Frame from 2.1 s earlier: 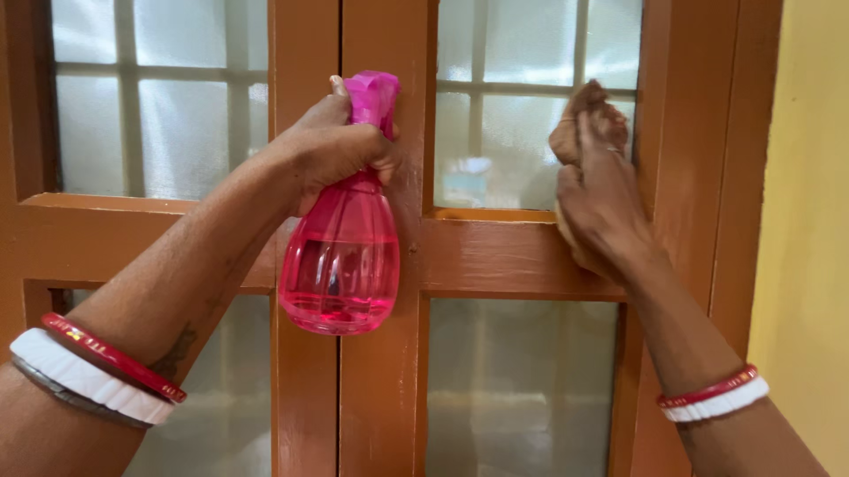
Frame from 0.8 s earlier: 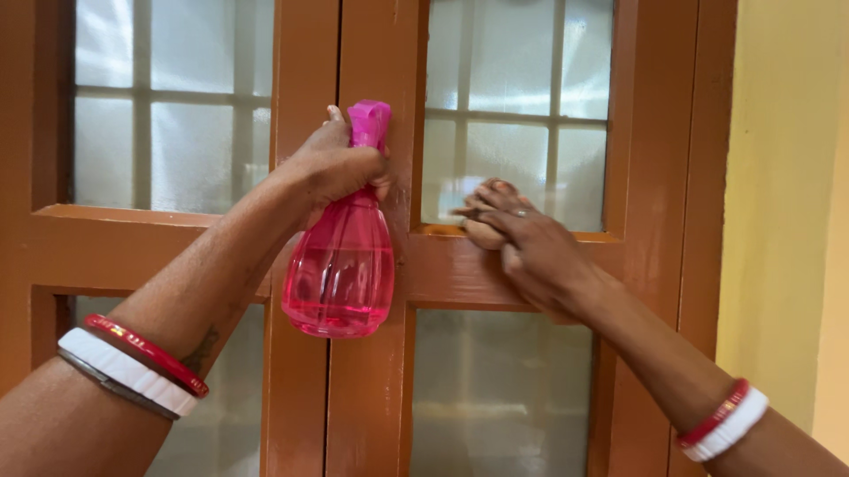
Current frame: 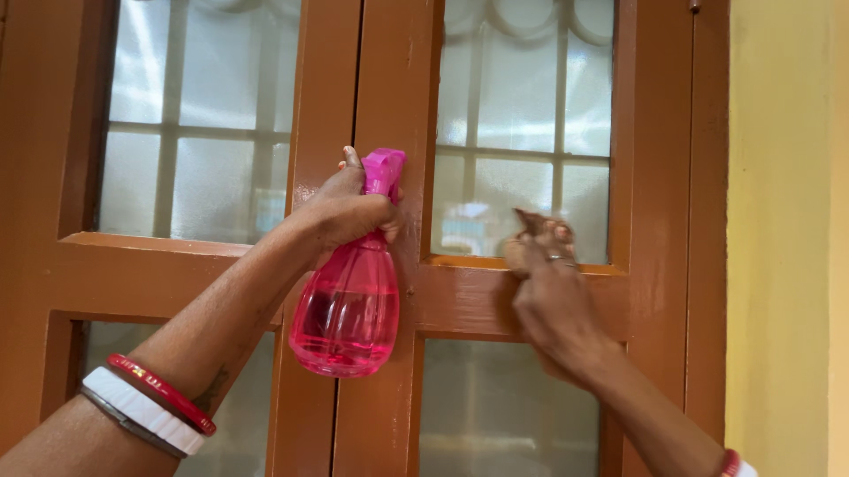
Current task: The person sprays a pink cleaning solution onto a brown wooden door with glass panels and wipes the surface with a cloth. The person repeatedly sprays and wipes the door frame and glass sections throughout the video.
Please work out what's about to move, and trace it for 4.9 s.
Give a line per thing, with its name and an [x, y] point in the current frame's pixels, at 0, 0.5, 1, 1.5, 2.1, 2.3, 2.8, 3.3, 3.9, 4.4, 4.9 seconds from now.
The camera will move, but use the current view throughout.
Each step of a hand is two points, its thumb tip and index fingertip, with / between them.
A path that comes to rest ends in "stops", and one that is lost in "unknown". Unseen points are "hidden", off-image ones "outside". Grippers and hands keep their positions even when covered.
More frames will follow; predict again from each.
pink spray bottle: [352, 281] [354, 285] [343, 295] [277, 291] [249, 317] [238, 281] [218, 214] [208, 225] [197, 231] [205, 235] [201, 241]
brown cleaning cloth: [539, 249] [467, 251] [546, 258] [383, 211] [353, 286] [337, 266] [338, 132] [305, 258] [315, 141] [324, 137] [302, 165]
left hand: [388, 230]/[395, 203] [389, 230]/[390, 208] [382, 240]/[383, 216] [316, 233]/[321, 221] [295, 257]/[295, 250] [280, 219]/[280, 205] [248, 161]/[250, 152] [239, 175]/[257, 152] [230, 182]/[246, 155] [237, 183]/[233, 165] [233, 191]/[230, 171]
right hand: [539, 281]/[530, 239] [484, 279]/[464, 235] [540, 288]/[544, 233] [392, 241]/[374, 188] [364, 335]/[336, 271] [351, 309]/[316, 246] [353, 169]/[327, 105] [333, 289]/[288, 240] [335, 178]/[301, 112] [343, 181]/[321, 105] [331, 202]/[291, 139]

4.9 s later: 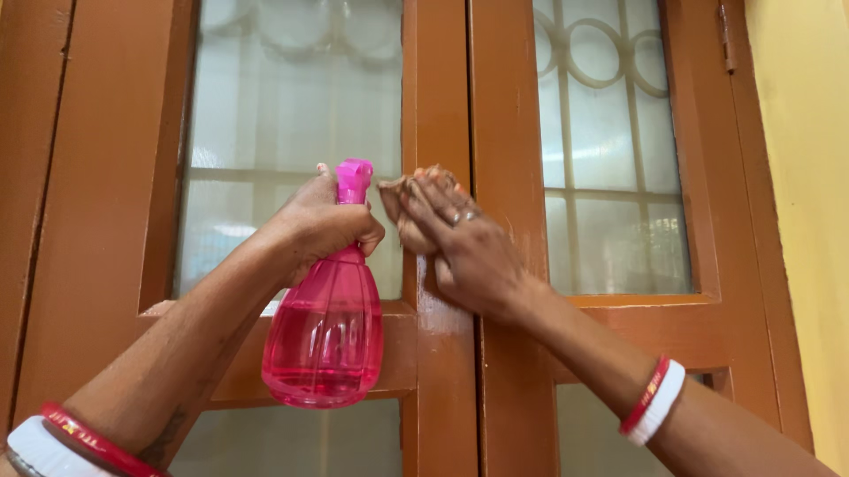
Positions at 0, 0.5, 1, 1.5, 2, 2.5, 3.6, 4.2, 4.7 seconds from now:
pink spray bottle: [329, 302] [330, 305] [332, 301] [325, 305] [326, 309] [328, 309] [326, 331] [325, 405] [331, 396]
brown cleaning cloth: [419, 212] [444, 193] [424, 219] [448, 219] [475, 218] [462, 247] [440, 361] [475, 242] [460, 397]
left hand: [364, 244]/[358, 223] [363, 245]/[358, 225] [369, 243]/[369, 220] [359, 249]/[362, 220] [360, 252]/[362, 226] [362, 253]/[360, 231] [365, 273]/[363, 251] [366, 333]/[373, 292] [367, 327]/[370, 295]
right hand: [449, 250]/[410, 187] [473, 232]/[441, 163] [453, 259]/[407, 205] [485, 265]/[441, 205] [499, 254]/[461, 207] [497, 287]/[448, 240] [479, 396]/[409, 360] [499, 285]/[457, 240] [492, 434]/[432, 394]

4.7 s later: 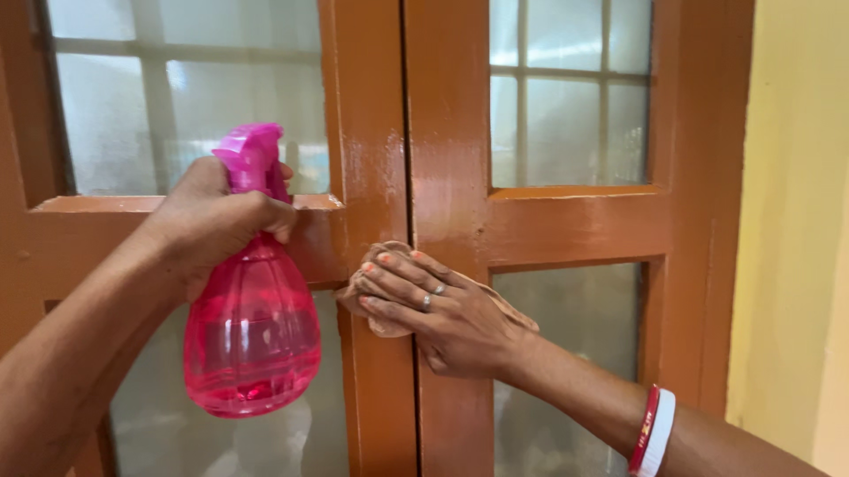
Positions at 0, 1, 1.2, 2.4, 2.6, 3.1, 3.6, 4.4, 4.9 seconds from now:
pink spray bottle: [252, 291] [250, 309] [246, 333] [279, 411] [284, 409] [277, 423] [258, 434] [259, 468] [268, 476]
brown cleaning cloth: [393, 291] [374, 344] [390, 309] [411, 178] [409, 205] [407, 383] [374, 207] [372, 321] [393, 325]
left hand: [285, 225]/[291, 192] [281, 245]/[292, 207] [280, 263]/[292, 228] [324, 340]/[331, 291] [329, 345]/[331, 288] [327, 342]/[318, 295] [309, 353]/[297, 301] [301, 410]/[298, 347] [304, 420]/[303, 357]
right hand: [425, 324]/[363, 289] [407, 380]/[343, 331] [424, 344]/[358, 307] [426, 226]/[390, 170] [429, 260]/[396, 195] [430, 416]/[385, 367] [392, 264]/[349, 191] [406, 360]/[348, 322] [413, 378]/[370, 317]

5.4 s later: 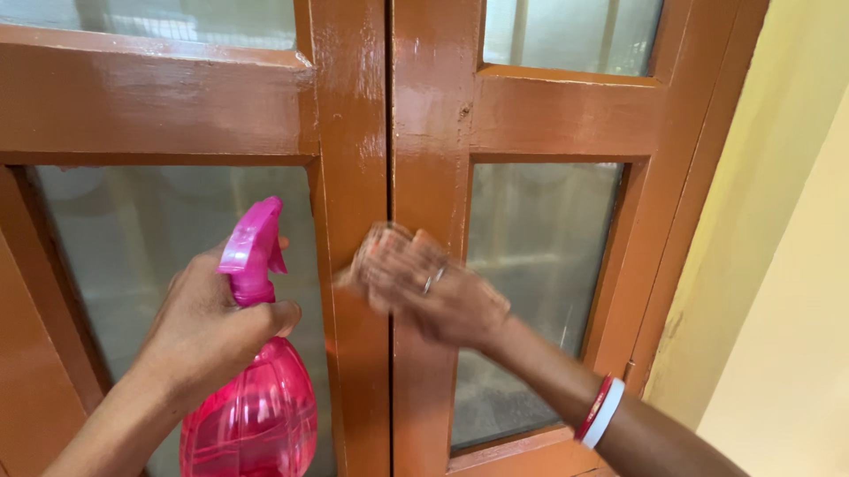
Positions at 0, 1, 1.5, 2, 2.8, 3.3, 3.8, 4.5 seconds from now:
pink spray bottle: [251, 363] [272, 362] [235, 355] [226, 399] [256, 451] [269, 459] [291, 446] [284, 472]
brown cleaning cloth: [387, 270] [396, 329] [365, 137] [368, 360] [402, 309] [402, 337] [407, 278] [394, 287]
left hand: [284, 317]/[280, 263] [308, 312]/[296, 264] [261, 315]/[257, 270] [255, 350]/[249, 299] [282, 399]/[272, 330] [304, 396]/[286, 324] [316, 397]/[304, 330] [307, 419]/[294, 349]
right hand: [410, 296]/[369, 274] [418, 355]/[370, 329] [380, 200]/[338, 117] [381, 390]/[334, 353] [410, 332]/[401, 324] [419, 356]/[390, 360] [421, 323]/[388, 281] [413, 320]/[375, 294]

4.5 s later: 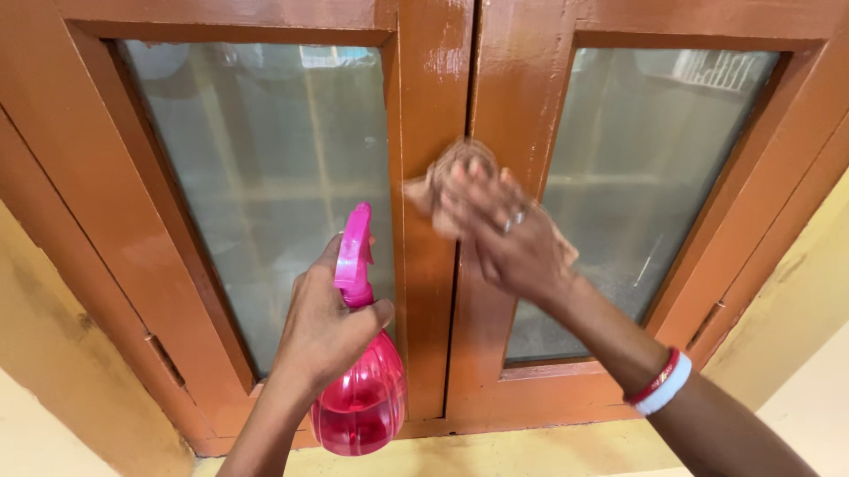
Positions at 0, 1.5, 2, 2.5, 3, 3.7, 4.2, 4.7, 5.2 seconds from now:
pink spray bottle: [358, 348] [381, 377] [383, 381] [381, 383] [378, 387] [404, 383] [409, 395] [385, 387] [359, 395]
brown cleaning cloth: [467, 193] [461, 287] [465, 270] [439, 274] [456, 342] [464, 306] [479, 242] [440, 277] [442, 322]
left hand: [379, 307]/[367, 243] [398, 338]/[390, 277] [402, 339]/[392, 274] [396, 344]/[387, 284] [395, 348]/[387, 289] [424, 346]/[412, 283] [427, 357]/[417, 295] [402, 349]/[394, 295] [377, 350]/[366, 291]
right hand: [483, 230]/[446, 198] [471, 316]/[441, 284] [482, 303]/[446, 266] [449, 317]/[418, 272] [473, 369]/[426, 349] [477, 332]/[442, 303] [482, 274]/[459, 249] [450, 320]/[404, 281] [461, 348]/[415, 323]

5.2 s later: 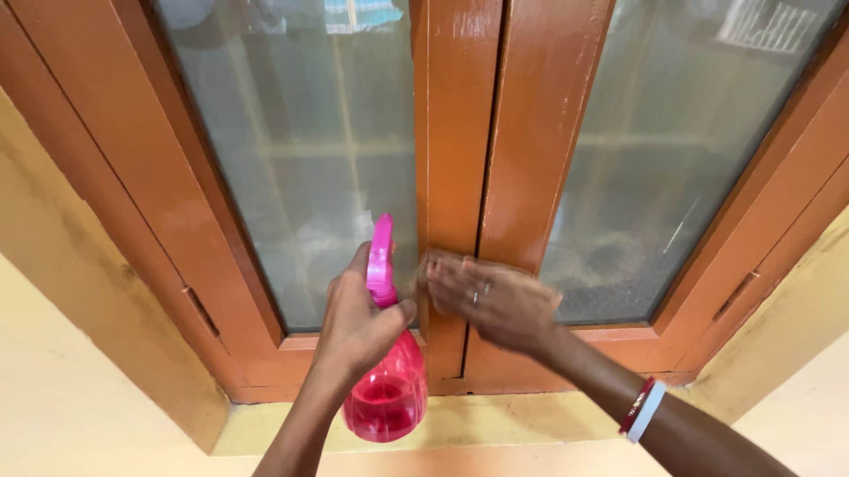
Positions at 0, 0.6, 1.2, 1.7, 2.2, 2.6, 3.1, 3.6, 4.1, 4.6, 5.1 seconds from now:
pink spray bottle: [385, 346] [393, 360] [410, 359] [423, 360] [412, 366] [410, 364] [408, 373] [409, 372] [411, 372] [406, 353] [404, 198]
brown cleaning cloth: [464, 284] [456, 287] [472, 242] [476, 290] [474, 302] [464, 282] [482, 371] [471, 261] [483, 356] [467, 280] outside
left hand: [402, 303]/[391, 248] [412, 321]/[398, 264] [422, 321]/[406, 278] [436, 321]/[413, 271] [423, 330]/[407, 284] [422, 328]/[406, 285] [418, 334]/[406, 290] [419, 334]/[404, 292] [426, 331]/[410, 286] [425, 313]/[403, 250] [441, 137]/[439, 84]
right hand: [482, 310]/[437, 284] [465, 316]/[428, 286] [486, 271]/[453, 247] [484, 311]/[457, 289] [489, 329]/[450, 309] [467, 308]/[439, 282] [475, 396]/[445, 376] [479, 291]/[447, 266] [477, 385]/[452, 367] [481, 298]/[442, 282] [513, 49]/outside

